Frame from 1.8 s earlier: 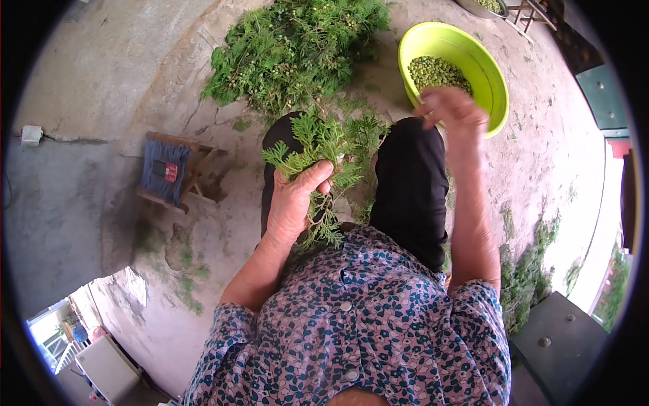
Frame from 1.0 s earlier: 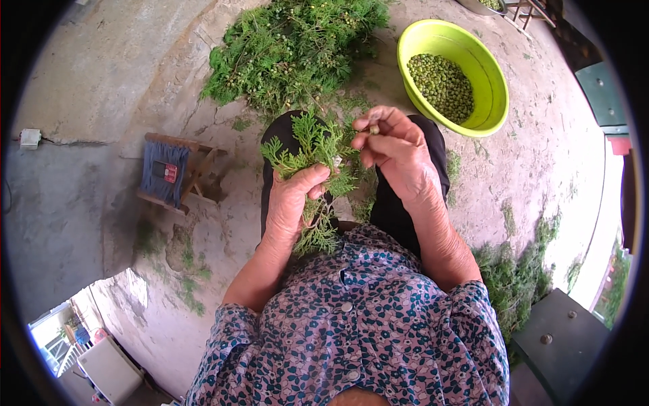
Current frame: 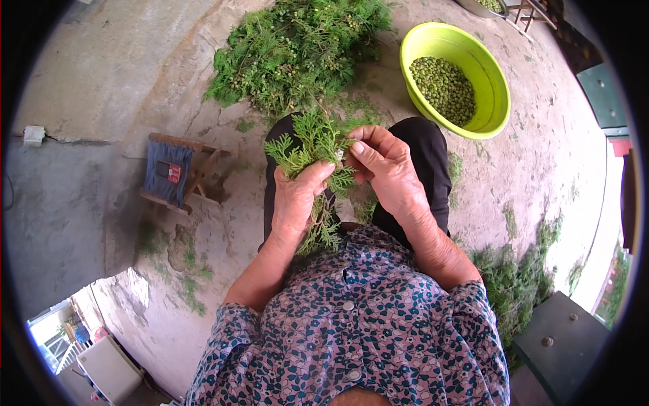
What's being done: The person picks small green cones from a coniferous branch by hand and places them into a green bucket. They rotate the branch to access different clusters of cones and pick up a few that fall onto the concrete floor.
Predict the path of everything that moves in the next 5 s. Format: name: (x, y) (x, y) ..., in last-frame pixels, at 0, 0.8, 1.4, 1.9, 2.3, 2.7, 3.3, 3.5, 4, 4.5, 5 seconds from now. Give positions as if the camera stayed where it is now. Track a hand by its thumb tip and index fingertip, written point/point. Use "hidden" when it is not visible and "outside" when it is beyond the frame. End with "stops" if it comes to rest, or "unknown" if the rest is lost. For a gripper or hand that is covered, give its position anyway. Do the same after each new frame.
left hand: (327, 163)/(328, 153) (332, 164)/(332, 167) (326, 161)/(333, 171) (334, 167)/(336, 167) (287, 149)/(304, 146) (302, 154)/(303, 153) (338, 165)/(332, 149) (332, 169)/(330, 160) (327, 154)/(321, 145) (342, 158)/(337, 153) (336, 163)/(331, 154)
right hand: (352, 144)/(349, 144) (439, 102)/(442, 90) (358, 148)/(359, 134) (340, 162)/(343, 147) (491, 76)/(504, 65) (341, 147)/(344, 128) (341, 154)/(343, 145) (353, 148)/(347, 149) (416, 100)/(402, 92) (375, 106)/(365, 114) (346, 139)/(340, 143)

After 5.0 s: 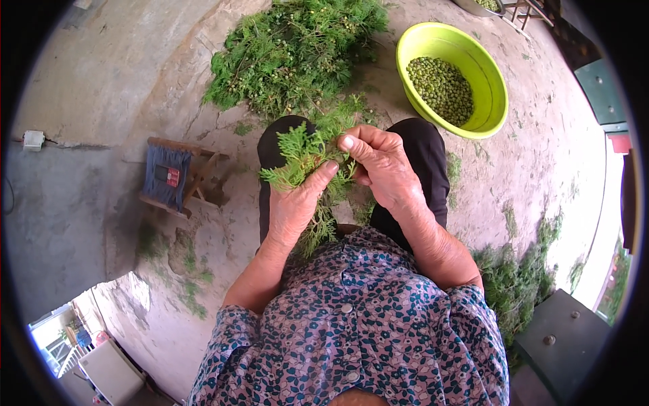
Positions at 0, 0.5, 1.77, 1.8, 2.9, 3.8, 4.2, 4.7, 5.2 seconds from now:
small leafy conifer sprig: (315, 162) (313, 167) (315, 166) (310, 167) (425, 116) hidden hidden hidden hidden
left hand: (333, 164)/(328, 156) (323, 163)/(322, 149) (309, 155)/(313, 157) (297, 151)/(305, 156) (256, 102)/(264, 98) (278, 71)/(285, 70) (293, 95)/(288, 87) (308, 132)/(312, 102) (333, 155)/(346, 99)
right hand: (343, 141)/(337, 145) (344, 143)/(332, 143) (383, 125)/(377, 118) (404, 110)/(399, 99) (463, 122)/(459, 125) (450, 61)/(445, 58) (389, 85)/(385, 86) (367, 122)/(371, 111) (356, 167)/(351, 153)

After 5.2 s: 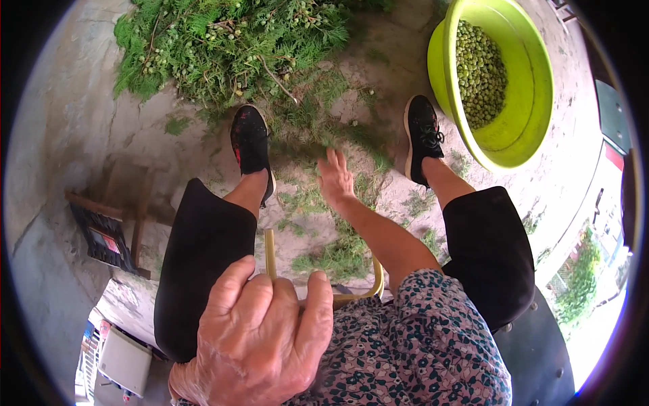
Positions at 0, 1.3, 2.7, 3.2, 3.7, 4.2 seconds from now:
small green cone with leaf tip: (371, 92) (359, 99) hidden hidden hidden hidden
left hand: (317, 313)/(335, 269) (294, 247)/(277, 196) (272, 182)/(272, 115) (282, 193)/(286, 187) (351, 339)/(344, 329) (339, 323)/(344, 286)
right hand: (331, 169)/(327, 152) (366, 90)/(364, 88) (310, 131)/(294, 109) (357, 108)/(357, 86) (435, 71)/(442, 60) (313, 114)/(312, 90)

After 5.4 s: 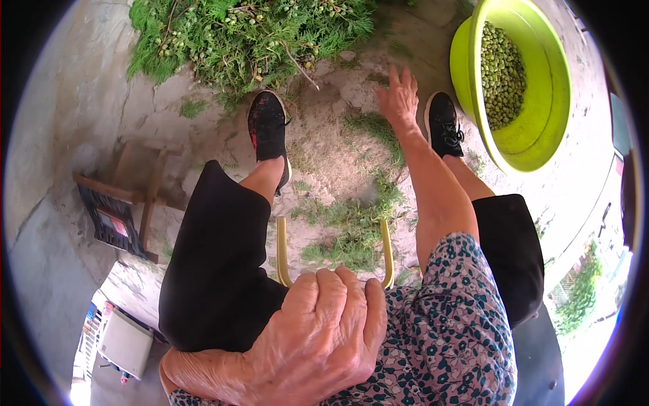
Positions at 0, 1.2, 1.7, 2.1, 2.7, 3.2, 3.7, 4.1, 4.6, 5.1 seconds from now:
long-stemmed conifer branch with green cones: (276, 36) (254, 32) (214, 25) outside hidden outside outside outside hidden hidden
left hand: (366, 319)/(375, 285) (351, 297)/(359, 264) (350, 238)/(338, 235) (358, 193)/(332, 186) (276, 1)/(285, 13) (305, 8)/(302, 9) (288, 7)/(287, 1) (181, 7)/(183, 6) outside outside
right hand: (374, 96)/(386, 75) (293, 64)/(295, 71) (293, 27)/(285, 41) outside/(367, 14) (477, 129)/(455, 121) (482, 76)/(469, 100) (431, 70)/(421, 97) (438, 53)/(440, 72) unknown

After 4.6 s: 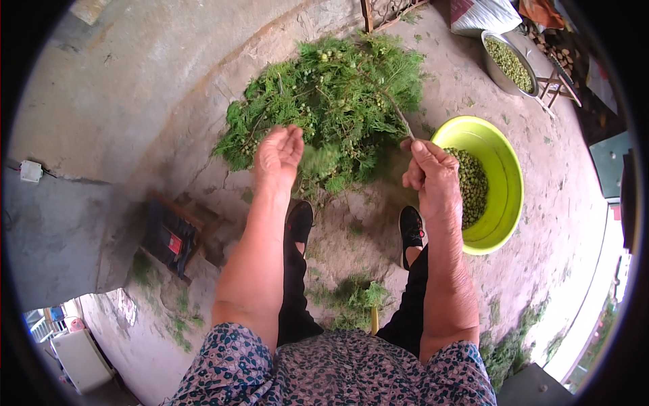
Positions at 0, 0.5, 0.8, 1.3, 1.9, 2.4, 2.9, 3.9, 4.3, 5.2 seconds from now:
long-stemmed conifer branch with green cones: (365, 91) (313, 108) (325, 113) (363, 121) (374, 133) (374, 152) (357, 177) (350, 190) (347, 201) (351, 181)
left hand: (285, 130)/(284, 127) (313, 116)/(320, 117) (328, 128)/(324, 125) (362, 149)/(367, 143) (367, 158)/(368, 159) (367, 157)/(369, 151) (361, 140)/(361, 136) (369, 152)/(370, 150) (373, 154)/(371, 157) (357, 141)/(359, 147)
right hand: (414, 143)/(402, 147) (352, 185)/(343, 189) (366, 169)/(368, 160) (368, 150)/(370, 140) (375, 149)/(373, 133) (374, 147)/(376, 140) (366, 152)/(366, 148) (387, 140)/(382, 137) (373, 143)/(368, 142) (457, 146)/(448, 139)

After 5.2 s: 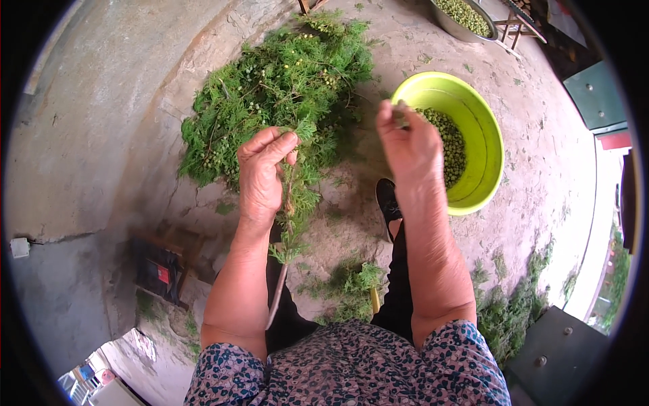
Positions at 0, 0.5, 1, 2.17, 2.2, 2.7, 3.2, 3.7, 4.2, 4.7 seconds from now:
long-stemmed conifer branch with green cones: (295, 178) (297, 172) (292, 158) (292, 113) (290, 113) (283, 120) (326, 100) (335, 98) (296, 106) (272, 123)
left hand: (292, 133)/(296, 138) (272, 123)/(281, 127) (250, 119)/(259, 122) (278, 127)/(277, 126) (277, 128)/(277, 128) (271, 136)/(279, 123) (197, 126)/(255, 89) (198, 120)/(259, 89) (253, 113)/(272, 109) (252, 117)/(262, 115)
right hand: (413, 108)/(401, 103) (458, 114)/(450, 109) (379, 111)/(367, 126) (314, 158)/(318, 160) (314, 158)/(317, 159) (307, 163)/(308, 162) (337, 143)/(336, 156) (345, 137)/(346, 150) (322, 145)/(325, 157) (300, 161)/(305, 171)

